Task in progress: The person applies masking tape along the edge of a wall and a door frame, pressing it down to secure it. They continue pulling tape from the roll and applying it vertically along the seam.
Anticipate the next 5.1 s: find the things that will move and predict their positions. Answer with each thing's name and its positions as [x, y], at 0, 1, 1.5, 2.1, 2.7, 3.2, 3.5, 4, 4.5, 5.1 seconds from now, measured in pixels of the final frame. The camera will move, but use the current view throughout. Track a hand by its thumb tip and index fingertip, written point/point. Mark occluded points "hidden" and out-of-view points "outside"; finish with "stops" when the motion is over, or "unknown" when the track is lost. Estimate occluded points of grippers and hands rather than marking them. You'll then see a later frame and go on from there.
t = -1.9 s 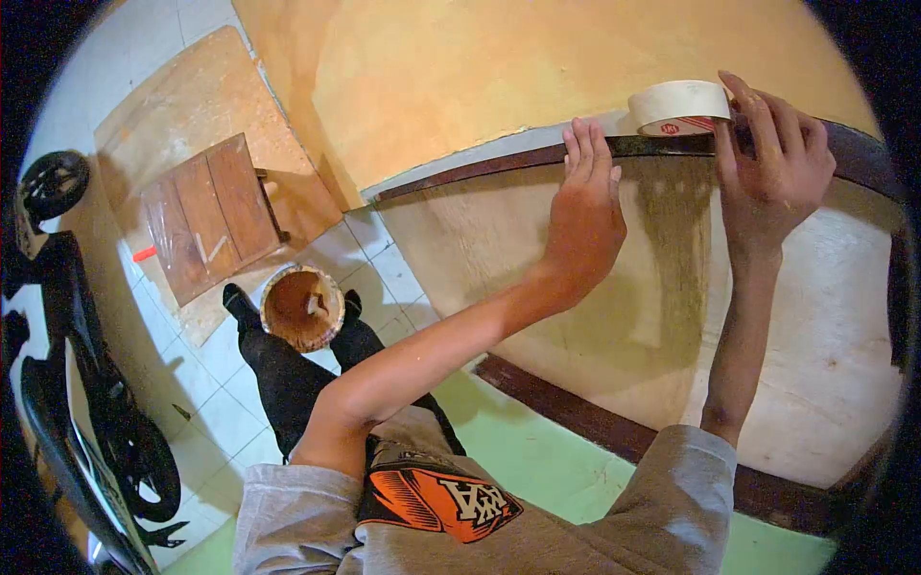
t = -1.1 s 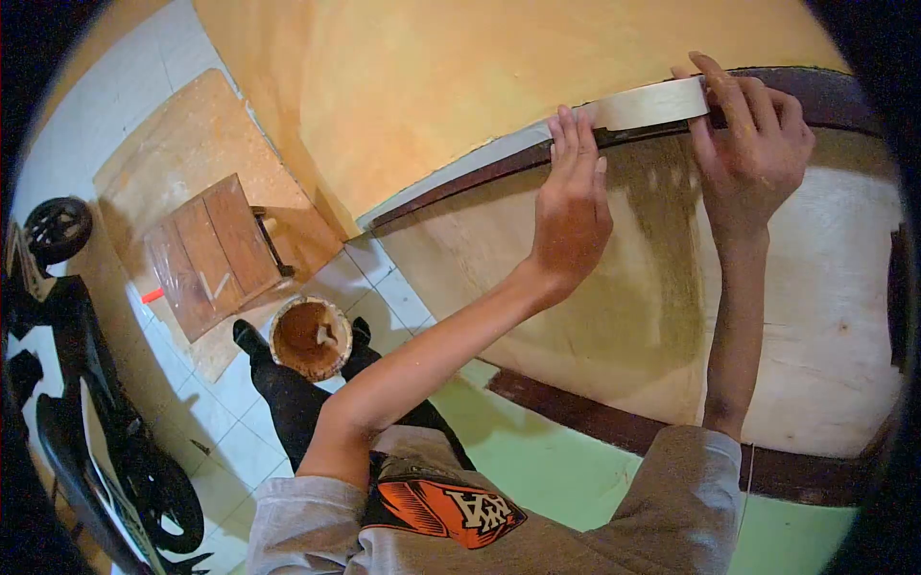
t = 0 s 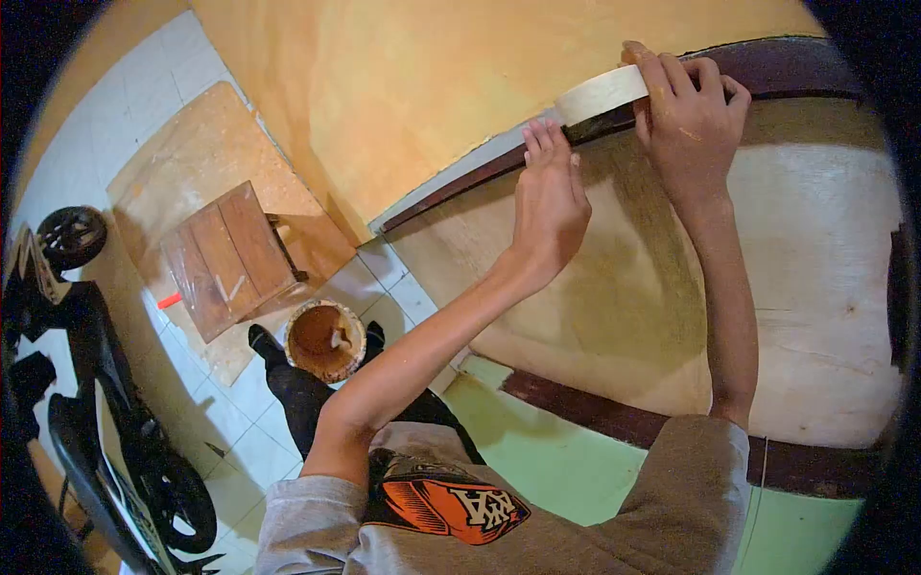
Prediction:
roll of cream masking tape: [603, 93] [635, 85] [633, 81] [643, 87] [701, 74] [747, 73] [741, 76] [787, 60] [811, 81] hidden
right hand: [640, 92]/[631, 43] [679, 85]/[671, 41] [672, 89]/[673, 45] [677, 91]/[684, 67] [732, 88]/[737, 52] [766, 92]/[777, 55] [770, 105]/[783, 78] [792, 81]/[807, 70] unknown

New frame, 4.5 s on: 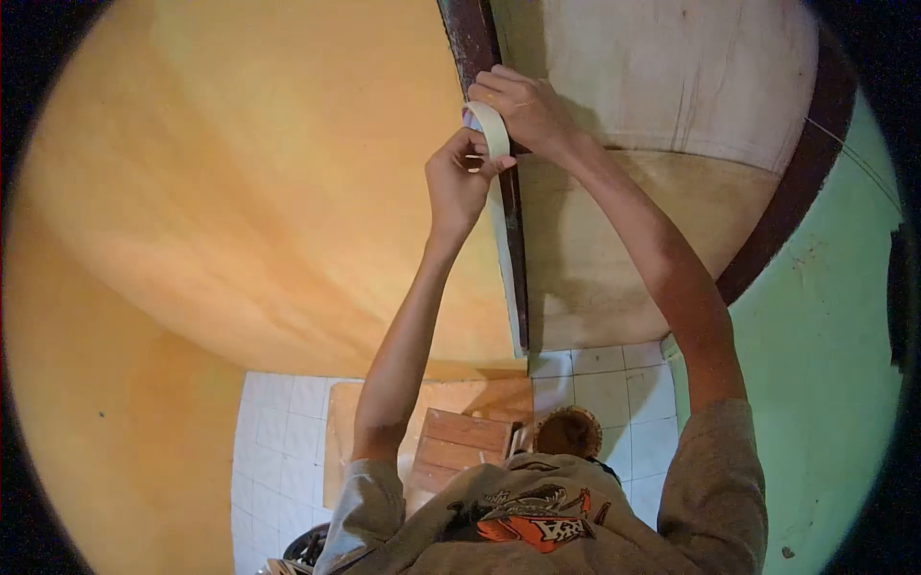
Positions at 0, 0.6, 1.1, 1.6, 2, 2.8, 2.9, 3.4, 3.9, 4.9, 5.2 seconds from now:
roll of cream masking tape: [488, 131] [472, 107] [468, 107] hidden hidden [479, 130] [474, 125] [467, 109] [464, 91] [457, 66] [456, 59]
left hand: [511, 159]/[495, 152] [489, 137]/[479, 131] [514, 290]/[527, 293] [499, 223]/[489, 230] [501, 198]/[494, 217] [498, 169]/[506, 172] [502, 143]/[509, 144] [506, 127]/[496, 129] [528, 145]/[485, 133] [497, 119]/[464, 100] [399, 81]/[391, 74]
right hand: [485, 109]/[480, 99] [476, 78]/[475, 71] [468, 71]/[467, 67] [468, 71]/[464, 69] [474, 70]/[471, 69] [478, 71]/[472, 67] [478, 77]/[467, 69] [476, 73]/[456, 65] [463, 53]/[443, 47] [460, 32]/[439, 27] [455, 21]/[436, 16]

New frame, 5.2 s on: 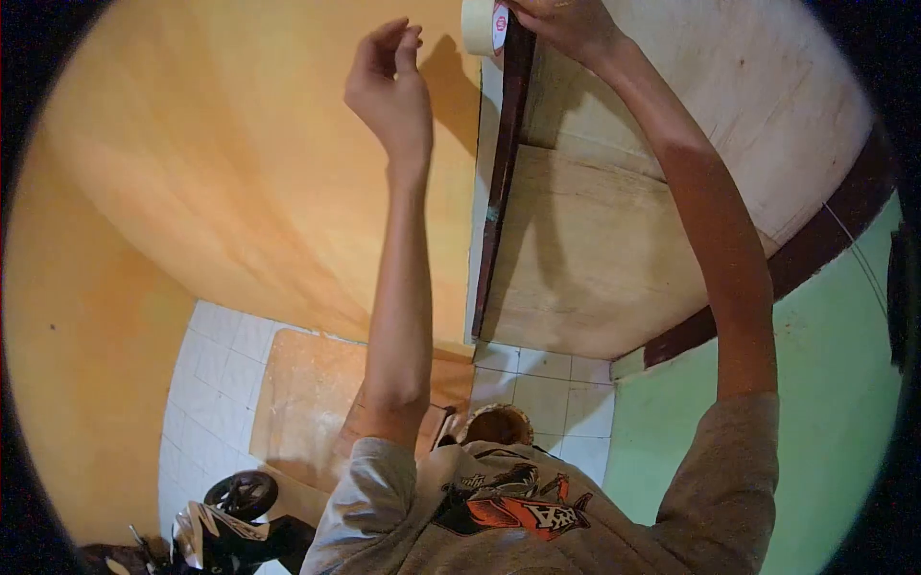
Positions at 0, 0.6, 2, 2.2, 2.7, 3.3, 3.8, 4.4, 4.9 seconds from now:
roll of cream masking tape: [485, 26] [481, 17] [487, 14] [489, 19] [498, 7] outside [489, 15] [495, 5] [493, 5]
left hand: [413, 34]/[407, 24] [501, 23]/[491, 10] [504, 29]/[489, 15] [505, 35]/[495, 23] [504, 31]/[495, 17] [498, 32]/[487, 17] [511, 27]/[499, 14] [514, 20]/outside [515, 17]/outside
right hand: outside [517, 38]/[522, 28] [472, 127]/[487, 89] [455, 134]/[479, 80] [454, 181]/[487, 136] [494, 95]/[505, 83] [495, 94]/[509, 79] [487, 89]/[535, 63] [485, 136]/[527, 109]

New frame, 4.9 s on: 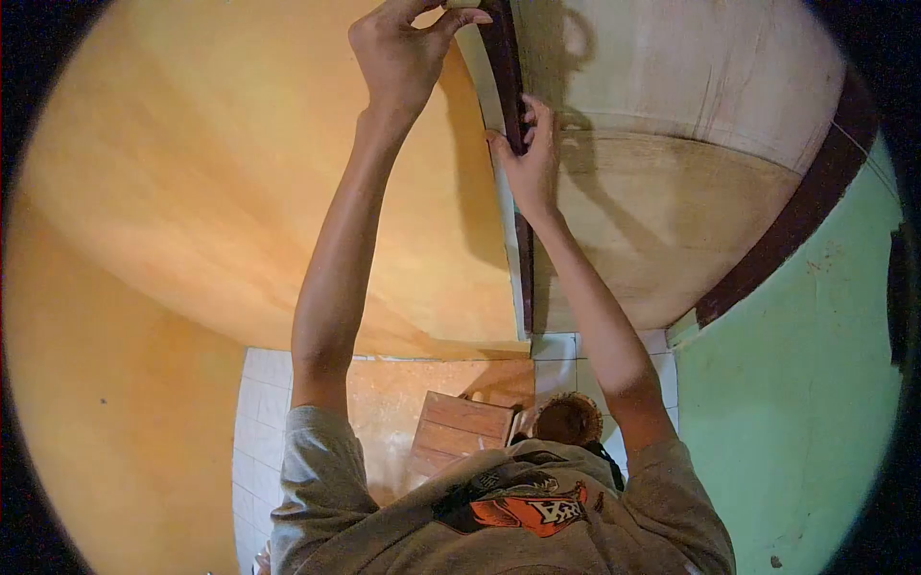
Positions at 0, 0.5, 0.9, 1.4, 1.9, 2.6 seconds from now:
roll of cream masking tape: [462, 4] outside outside outside outside [447, 2]
left hand: [486, 10]/outside [478, 4]/outside outside [463, 1]/outside outside [452, 40]/[428, 12]
right hand: [492, 133]/[526, 97] [483, 81]/[521, 46] [485, 83]/[523, 43] [471, 48]/[525, 16] [467, 26]/[498, 0] [453, 1]/outside

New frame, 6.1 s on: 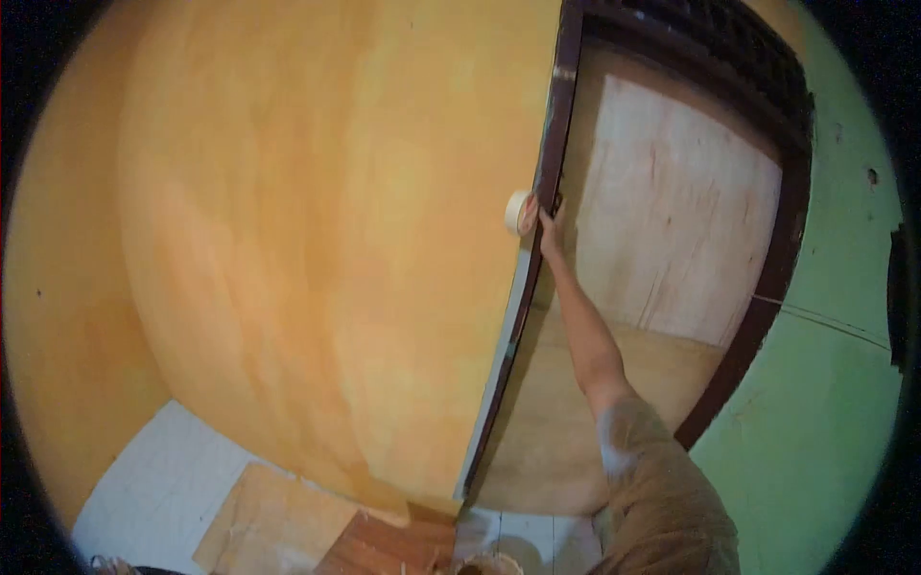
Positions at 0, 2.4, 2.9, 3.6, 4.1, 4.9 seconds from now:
roll of cream masking tape: [521, 213] hidden [572, 220] [535, 240] [539, 197] [544, 179]
left hand: [461, 555]/[462, 560] [333, 537]/[329, 533] [327, 384]/[331, 384] [461, 136]/[467, 149] [544, 163]/[539, 189] [554, 154]/[547, 174]
right hand: [540, 205]/[563, 194] [540, 203]/[570, 196] [551, 220]/[560, 213] [535, 223]/[556, 218] [539, 207]/[554, 199] [564, 190]/[546, 199]

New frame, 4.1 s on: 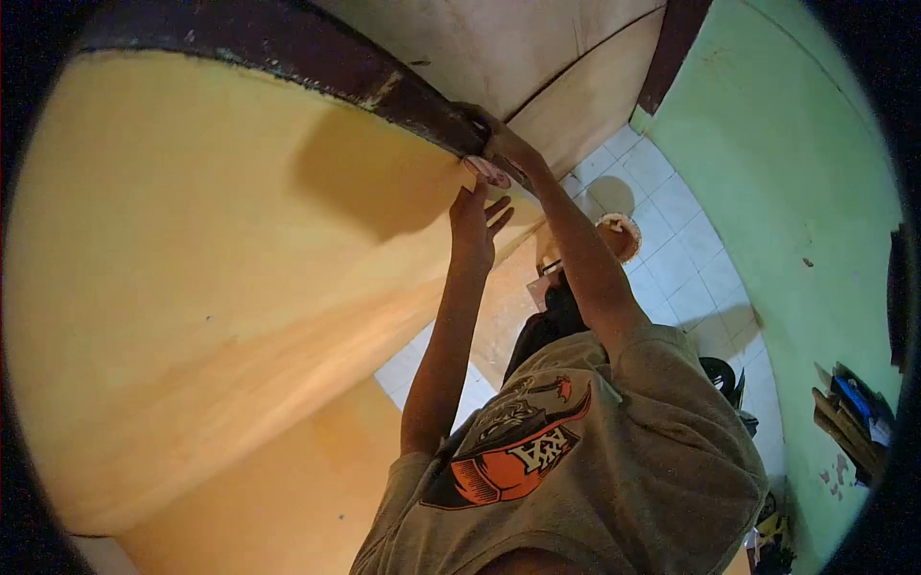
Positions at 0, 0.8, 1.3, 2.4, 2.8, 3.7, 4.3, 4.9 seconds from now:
roll of cream masking tape: [485, 172] [484, 175] [482, 171] [482, 165] [476, 178] [456, 164] [464, 165] [470, 163]
left hand: [478, 177]/[485, 178] [484, 172]/[487, 177] [487, 172]/[490, 169] [489, 171]/[477, 165] [490, 191]/[483, 183] [465, 179]/[454, 172] [447, 178]/[443, 166] [441, 167]/[447, 159]
right hand: [478, 158]/[458, 107] [493, 141]/[481, 154] [492, 129]/[475, 160] [488, 126]/[466, 153] [484, 128]/[459, 162] [475, 120]/[454, 148] [485, 121]/[456, 132] [484, 201]/[496, 173]

